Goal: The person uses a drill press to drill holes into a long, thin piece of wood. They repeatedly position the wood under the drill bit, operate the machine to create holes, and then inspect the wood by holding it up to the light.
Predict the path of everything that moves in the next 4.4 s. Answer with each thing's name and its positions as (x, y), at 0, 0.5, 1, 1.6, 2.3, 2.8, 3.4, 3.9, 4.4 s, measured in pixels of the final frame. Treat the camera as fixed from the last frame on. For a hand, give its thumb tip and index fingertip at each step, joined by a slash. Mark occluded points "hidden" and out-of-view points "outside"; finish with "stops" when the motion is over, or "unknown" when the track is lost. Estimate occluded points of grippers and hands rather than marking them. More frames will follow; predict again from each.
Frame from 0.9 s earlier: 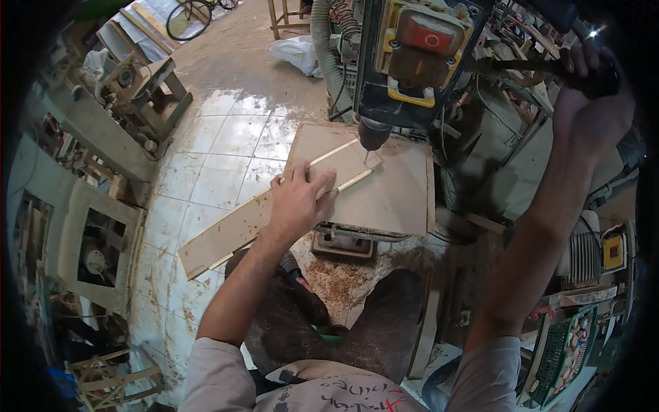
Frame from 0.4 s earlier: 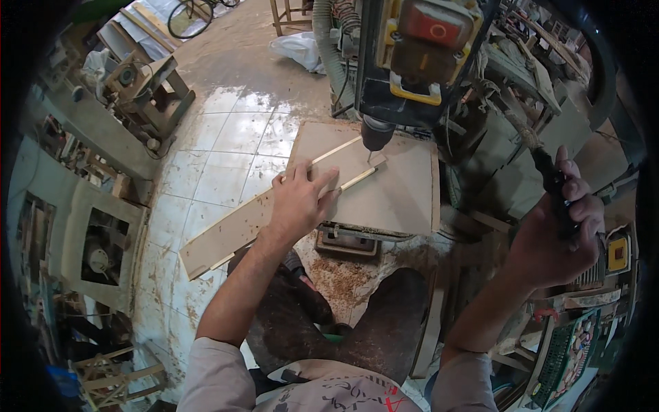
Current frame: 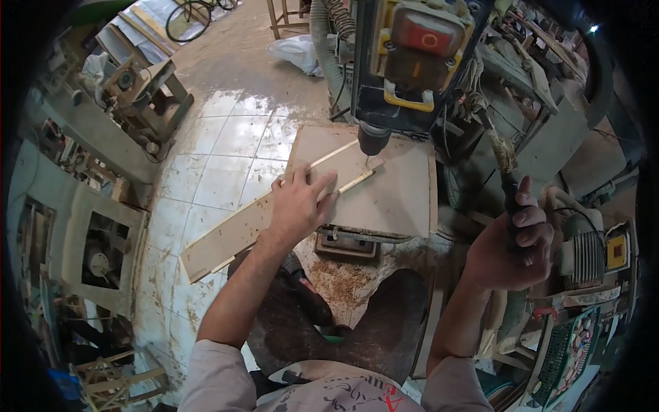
long thin wooden plank: (270, 212) (274, 206) (299, 236) (327, 330) (290, 357) (289, 362) (283, 364) (289, 361) (292, 367)
left hand: (330, 199)/(331, 174) (333, 197)/(334, 173) (329, 247)/(339, 218) (347, 323)/(351, 265) (339, 326)/(321, 215) (337, 344)/(323, 217) (317, 314)/(333, 252) (333, 311)/(351, 270) (348, 331)/(375, 291)

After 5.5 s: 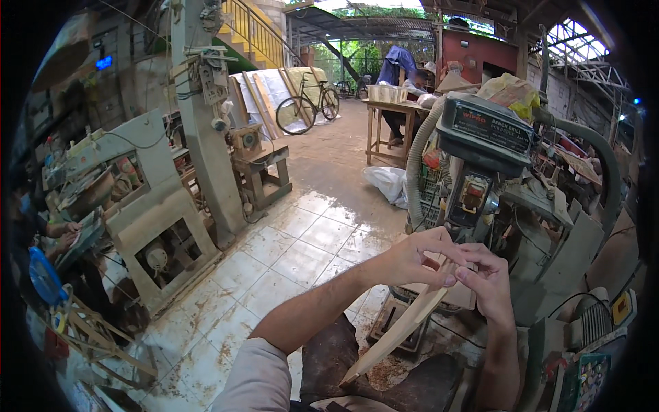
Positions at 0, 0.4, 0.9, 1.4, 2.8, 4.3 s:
long thin wooden plank: (406, 325) (406, 336) (419, 361) (443, 351) (427, 311) (421, 288)
left hand: (449, 283)/(462, 265) (442, 305)/(456, 284) (431, 348)/(455, 323) (459, 336)/(484, 300) (448, 291)/(463, 274) (417, 247)/(424, 234)
right hand: (456, 276)/(457, 254) (453, 297)/(458, 275) (443, 344)/(460, 312) (468, 320)/(482, 295) (454, 287)/(457, 268) (445, 278)/(444, 247)

